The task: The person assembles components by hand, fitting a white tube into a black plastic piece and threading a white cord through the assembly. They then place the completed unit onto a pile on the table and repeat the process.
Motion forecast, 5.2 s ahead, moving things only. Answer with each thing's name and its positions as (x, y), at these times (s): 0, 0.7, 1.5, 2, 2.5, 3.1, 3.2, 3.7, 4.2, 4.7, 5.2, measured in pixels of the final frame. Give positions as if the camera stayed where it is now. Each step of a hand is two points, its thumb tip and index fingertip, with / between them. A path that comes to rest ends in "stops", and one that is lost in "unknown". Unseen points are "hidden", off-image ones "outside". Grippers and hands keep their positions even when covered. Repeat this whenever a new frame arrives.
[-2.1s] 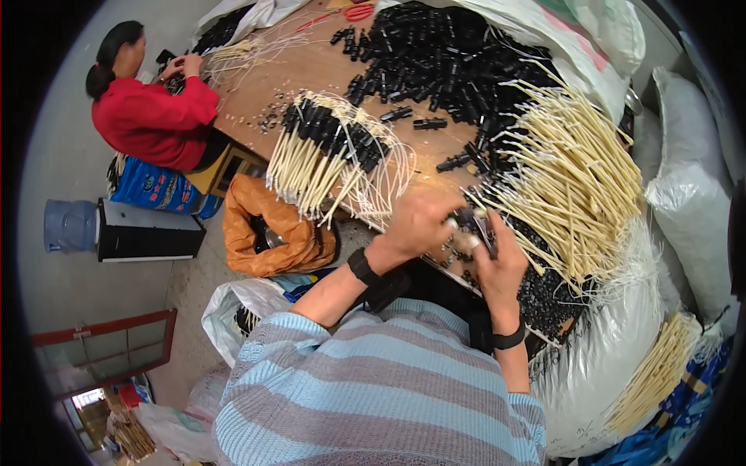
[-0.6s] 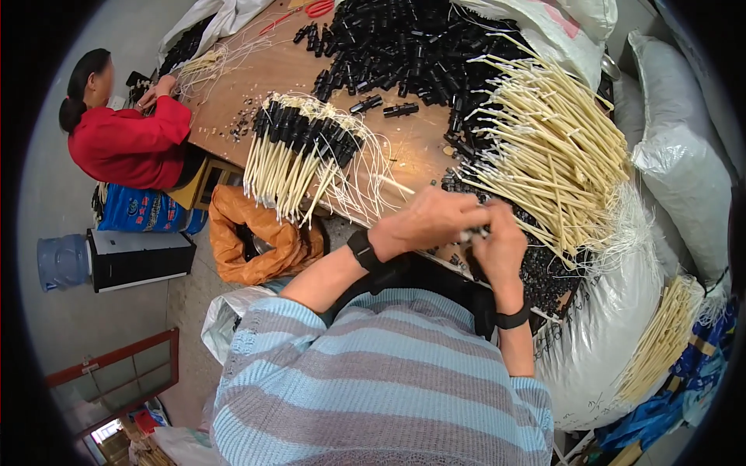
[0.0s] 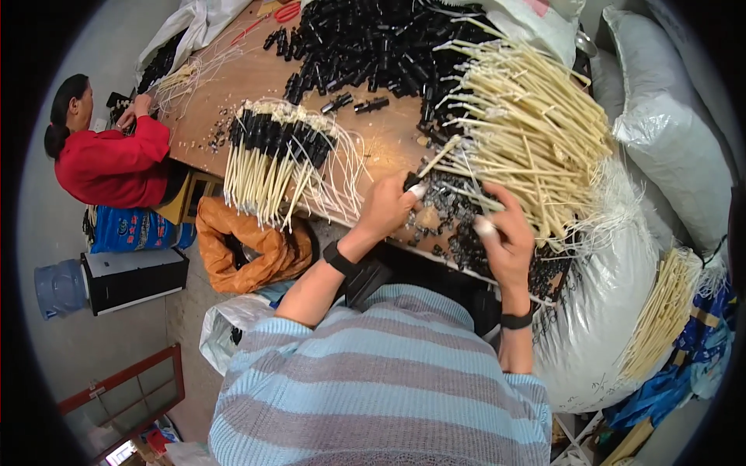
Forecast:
black plastic piece: (411, 182) (471, 171) (428, 206) (423, 209) (424, 218) (441, 224) (442, 221) (453, 220) (441, 210) (459, 219) (444, 218)
cream tube with white cord: (438, 156) (502, 157) (447, 208) (444, 215) (438, 219) (410, 220) (410, 217) (390, 202) (379, 207) (378, 222) (367, 216)
left hand: (418, 187)/(416, 190) (477, 180)/(480, 182) (406, 208)/(430, 194) (426, 212)/(433, 197) (417, 213)/(423, 211) (399, 175)/(408, 160) (404, 177)/(414, 162) (447, 218)/(462, 212) (438, 205)/(444, 199) (443, 225)/(467, 206) (432, 223)/(442, 211)
right hand: (489, 229)/(488, 234) (493, 243)/(502, 226) (443, 216)/(441, 206) (441, 222)/(439, 209) (438, 221)/(435, 212) (455, 220)/(455, 216) (456, 217)/(455, 214) (458, 212)/(457, 208) (453, 221)/(454, 214) (482, 219)/(476, 207) (445, 220)/(452, 219)

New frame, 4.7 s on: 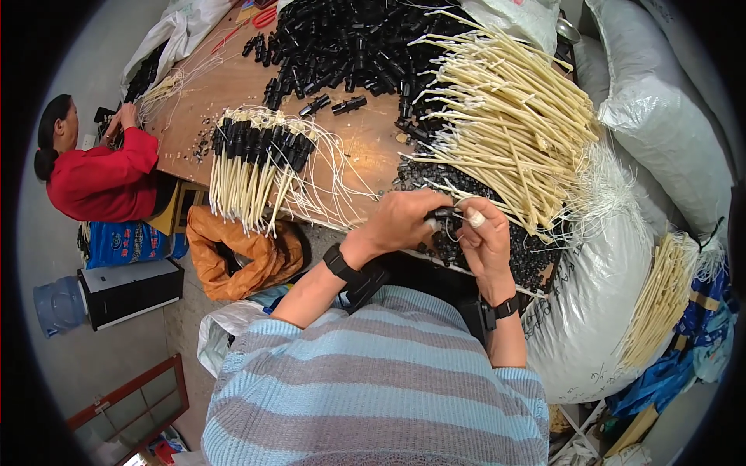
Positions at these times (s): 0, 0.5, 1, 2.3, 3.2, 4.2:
black plastic piece: hidden hidden hidden (418, 207) (406, 199) (405, 217)
cream tube with white cord: hidden hidden hidden (441, 209) (434, 192) (419, 220)
left hand: (426, 220)/(448, 200) (414, 219)/(423, 207) (356, 153)/(361, 125) (409, 210)/(416, 201) (389, 207)/(409, 189) (407, 218)/(414, 214)
right hand: (464, 212)/(457, 200) (427, 216)/(434, 214) (437, 217)/(443, 203) (451, 212)/(458, 207) (436, 211)/(436, 205) (421, 224)/(417, 212)

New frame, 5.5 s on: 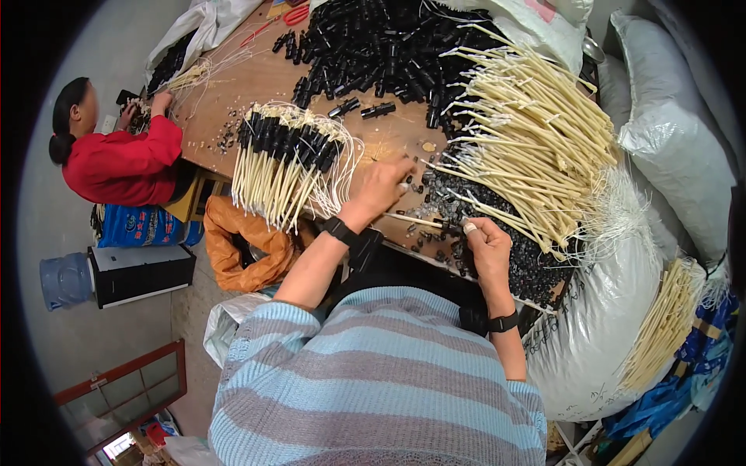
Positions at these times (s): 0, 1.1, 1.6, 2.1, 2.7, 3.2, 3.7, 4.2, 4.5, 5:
black plastic piece: (452, 227) hidden (447, 201) (461, 210) (451, 213) (456, 212) (331, 142) hidden hidden hidden
cream tube with white cord: (416, 220) (401, 199) (396, 186) (386, 204) (379, 218) (372, 201) hidden hidden hidden hidden
black plastic piece: (378, 111) (378, 111) (378, 111) (378, 111) (378, 111) (378, 111) (378, 111) (405, 136) (418, 172) (427, 196)
cream tube with white cord: hidden hidden hidden hidden hidden hidden hidden (488, 212) (461, 188) (468, 217)
left hand: (403, 185)/(413, 172) (461, 214)/(482, 208) (444, 203)/(452, 194) (449, 215)/(469, 193) (447, 218)/(457, 205) (437, 215)/(446, 206) (335, 143)/(333, 124) (401, 140)/(404, 123) (415, 181)/(430, 163) (420, 193)/(440, 190)
right hand: (465, 224)/(460, 227) (464, 208)/(459, 207) (460, 209)/(462, 201) (477, 211)/(475, 203) (470, 219)/(468, 205) (453, 218)/(462, 207) (426, 230)/(428, 213) (518, 227)/(522, 221) (497, 211)/(496, 197) (490, 233)/(501, 209)

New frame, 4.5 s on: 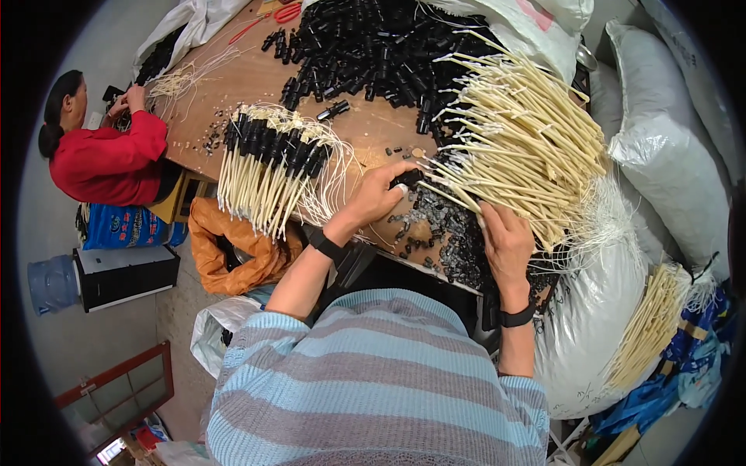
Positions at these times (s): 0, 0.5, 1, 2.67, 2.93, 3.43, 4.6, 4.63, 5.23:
black plastic piece: (406, 179) (414, 204) hidden (417, 223) (424, 237) (441, 227) (433, 222) (432, 221) (325, 157)
cream tube with white cord: (449, 196) (455, 224) (447, 211) (353, 220) (398, 240) (399, 222) (360, 216) (359, 213) hidden
cream tube with white cord: hidden (460, 215) (460, 215) (460, 215) (460, 215) (460, 215) (460, 215) (460, 215) (427, 200)
left hand: (402, 187)/(418, 169) (407, 200)/(428, 198) (418, 217)/(430, 198) (417, 222)/(426, 215) (409, 204)/(419, 196) (403, 173)/(408, 168) (426, 228)/(444, 212) (425, 226)/(442, 211) (327, 157)/(325, 147)
right hand: (484, 219)/(484, 205) (477, 240)/(488, 216) (485, 217)/(495, 180) (431, 232)/(433, 220) (439, 230)/(437, 222) (454, 222)/(452, 220) (462, 232)/(458, 214) (460, 234)/(454, 216) (450, 210)/(454, 199)

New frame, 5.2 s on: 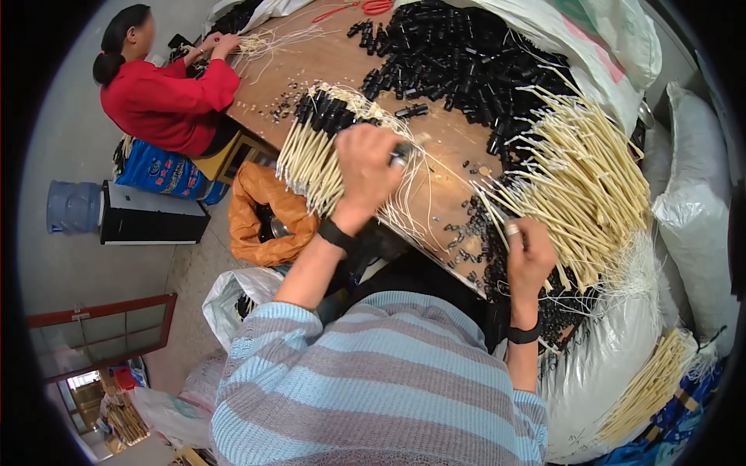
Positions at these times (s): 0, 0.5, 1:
black plastic piece: (411, 112) (437, 147) (460, 182)
left hand: (401, 153)/(401, 142) (423, 122)/(424, 124) (454, 186)/(476, 175)
right hand: (504, 230)/(509, 220) (511, 256)/(517, 253) (514, 246)/(517, 234)

